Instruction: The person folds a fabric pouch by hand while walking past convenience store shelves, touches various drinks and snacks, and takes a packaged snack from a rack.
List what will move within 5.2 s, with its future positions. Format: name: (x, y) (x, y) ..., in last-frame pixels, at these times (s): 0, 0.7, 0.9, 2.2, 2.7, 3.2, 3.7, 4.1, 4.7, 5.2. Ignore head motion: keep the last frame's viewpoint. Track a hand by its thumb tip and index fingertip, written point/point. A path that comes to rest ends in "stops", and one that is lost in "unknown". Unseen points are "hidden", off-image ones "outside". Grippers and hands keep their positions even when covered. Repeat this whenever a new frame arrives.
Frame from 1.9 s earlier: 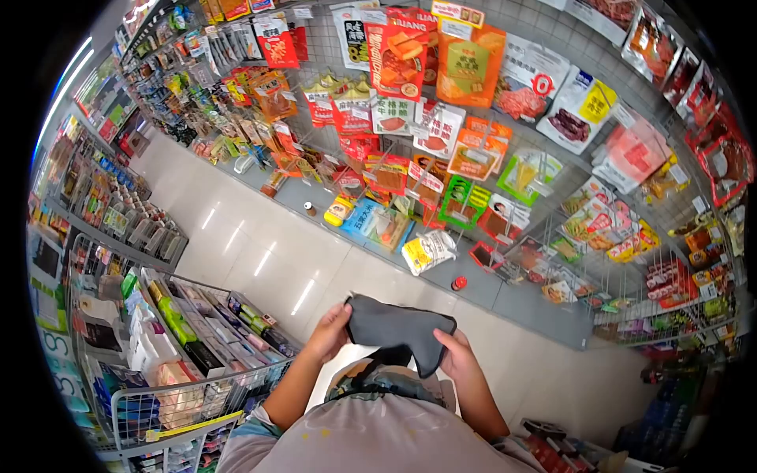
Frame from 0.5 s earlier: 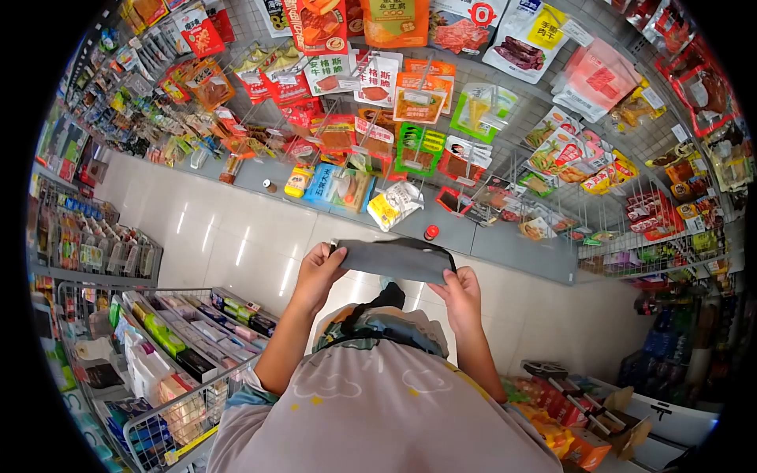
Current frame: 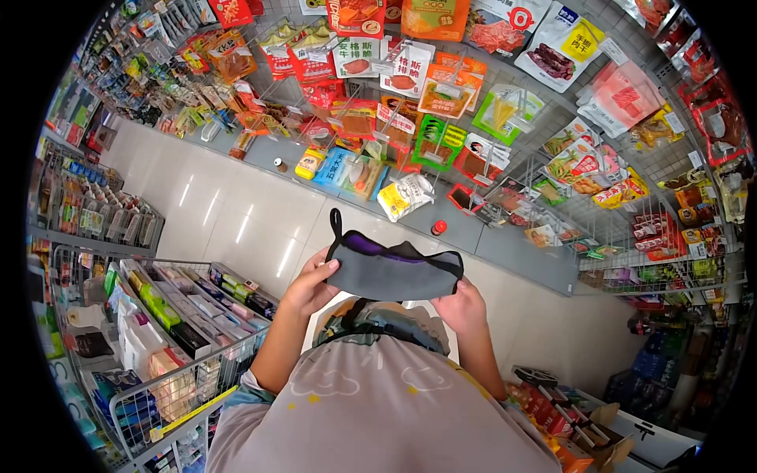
gray fabric pouch: (393, 272) (386, 283) (387, 275) (393, 282) (385, 279) (388, 277) (397, 261) (396, 261) (397, 292) (386, 326)
left hand: (338, 265)/(350, 243) (344, 263)/(336, 267) (340, 258)/(336, 258) (346, 248)/(343, 258) (335, 246)/(341, 256) (335, 246)/(338, 254) (385, 254)/(382, 247) (391, 256)/(393, 250) (370, 269)/(380, 278) (377, 302)/(377, 296)
right hand: (461, 284)/(443, 262) (432, 285)/(428, 275) (440, 276)/(436, 271) (448, 264)/(441, 265) (440, 266)/(430, 269) (446, 265)/(436, 274) (413, 255)/(419, 257) (400, 261)/(405, 257) (416, 266)/(409, 269) (404, 297)/(401, 301)

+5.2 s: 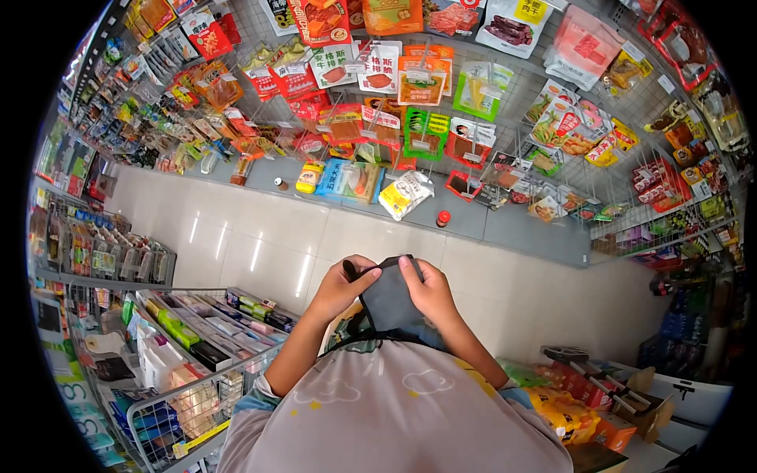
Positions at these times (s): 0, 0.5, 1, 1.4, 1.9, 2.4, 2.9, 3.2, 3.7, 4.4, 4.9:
gray fabric pouch: (389, 296) (385, 316) (363, 305) (291, 256) (297, 237) (281, 260) (284, 269) stops
left hand: (376, 271)/(377, 267) (365, 297)/(367, 298) (347, 288)/(352, 276) (270, 255)/(275, 248) (273, 233)/(278, 221) (276, 231)/(288, 239) (279, 239)/(292, 247) (280, 242)/(293, 248) (278, 241)/(293, 248) (274, 240)/(289, 248) (275, 242)/(286, 245)
right hand: (402, 262)/(402, 271) (397, 285)/(399, 287) (353, 285)/(358, 274) (296, 252)/(301, 249) (322, 228)/(317, 224) (288, 227)/(288, 241) (287, 241)/(288, 252) (288, 243)/(289, 254) (287, 243)/(288, 254) stops

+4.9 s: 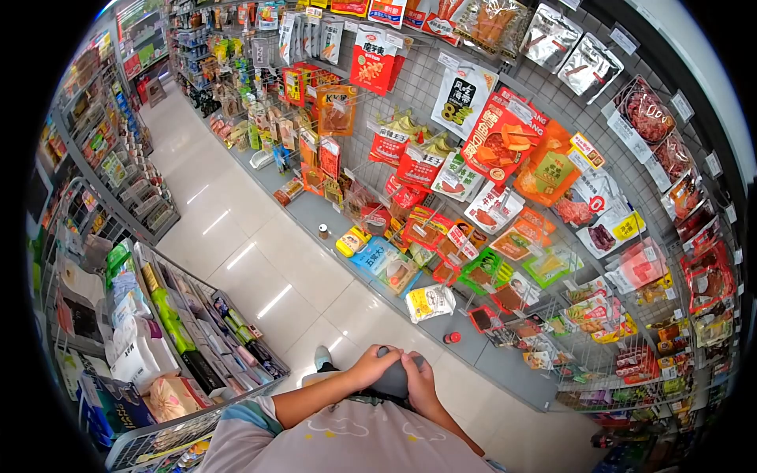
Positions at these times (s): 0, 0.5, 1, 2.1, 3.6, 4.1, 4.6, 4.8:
gray fabric pouch: (394, 377) (393, 372) (373, 325) (312, 269) (321, 228) stops
left hand: (400, 352)/(403, 355) (402, 350)/(399, 358) (357, 302)/(360, 305) (311, 231)/(326, 247) (319, 197)/(327, 212) stops
right hand: (406, 355)/(402, 363) (422, 344)/(408, 353) (416, 317)/(388, 317) (322, 240)/(320, 250) (322, 205)/(322, 214) (327, 205)/(326, 211) stops

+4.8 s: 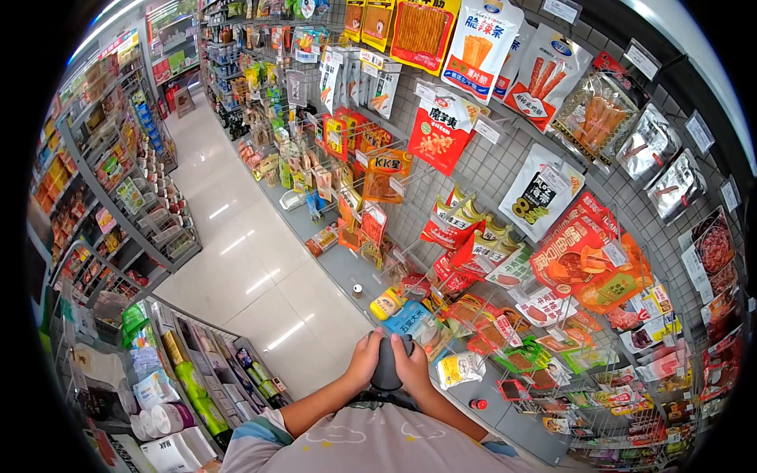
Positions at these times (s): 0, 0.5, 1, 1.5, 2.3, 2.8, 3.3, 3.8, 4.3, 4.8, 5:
gray fabric pouch: (387, 364) (386, 366) (385, 365) (382, 372) (401, 388) (487, 360) (570, 376) (544, 349) (565, 355) outside outside
left hand: (377, 330)/(389, 338) (377, 331)/(388, 339) (372, 332)/(383, 341) (370, 334)/(382, 349) (396, 355)/(412, 371) (437, 323)/(434, 334) (548, 318)/(540, 329) (553, 324)/(544, 329) (583, 345)/(569, 341) (512, 470)/(508, 435) outside/(508, 461)
right hand: (395, 337)/(392, 347) (394, 339)/(390, 347) (395, 340)/(389, 347) (398, 347)/(388, 349) (420, 368)/(406, 371) (515, 347)/(500, 343) (575, 364)/(575, 361) (565, 337)/(562, 335) (588, 343)/(578, 335) (533, 461)/outside outside

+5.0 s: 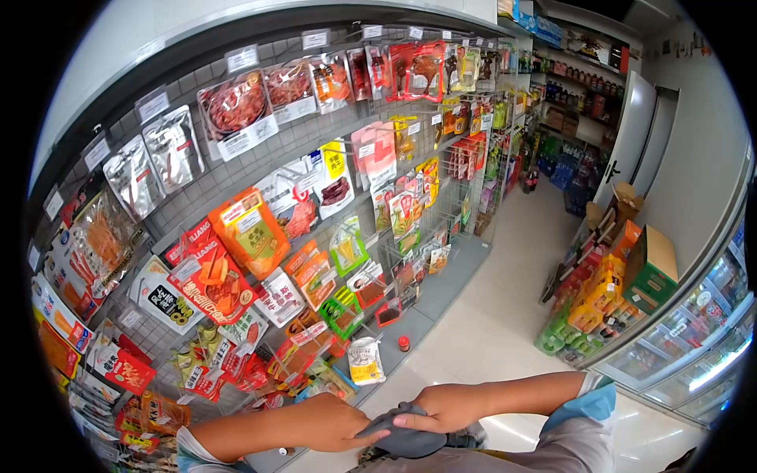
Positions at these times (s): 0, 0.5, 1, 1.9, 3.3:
gray fabric pouch: (406, 433) (551, 286) (492, 143) (498, 128) (493, 130)
yellow and cream meat snack packet: (447, 121) (447, 121) (447, 121) (439, 124) (471, 117)
left hand: (386, 439)/(345, 436) (550, 271)/(531, 262) (489, 142)/(481, 132) (444, 134)/(428, 130) (474, 120)/(471, 123)
right hand: (398, 420)/(428, 424) (564, 297)/(545, 291) (497, 145)/(494, 149) (497, 118)/(501, 128) (484, 126)/(479, 127)

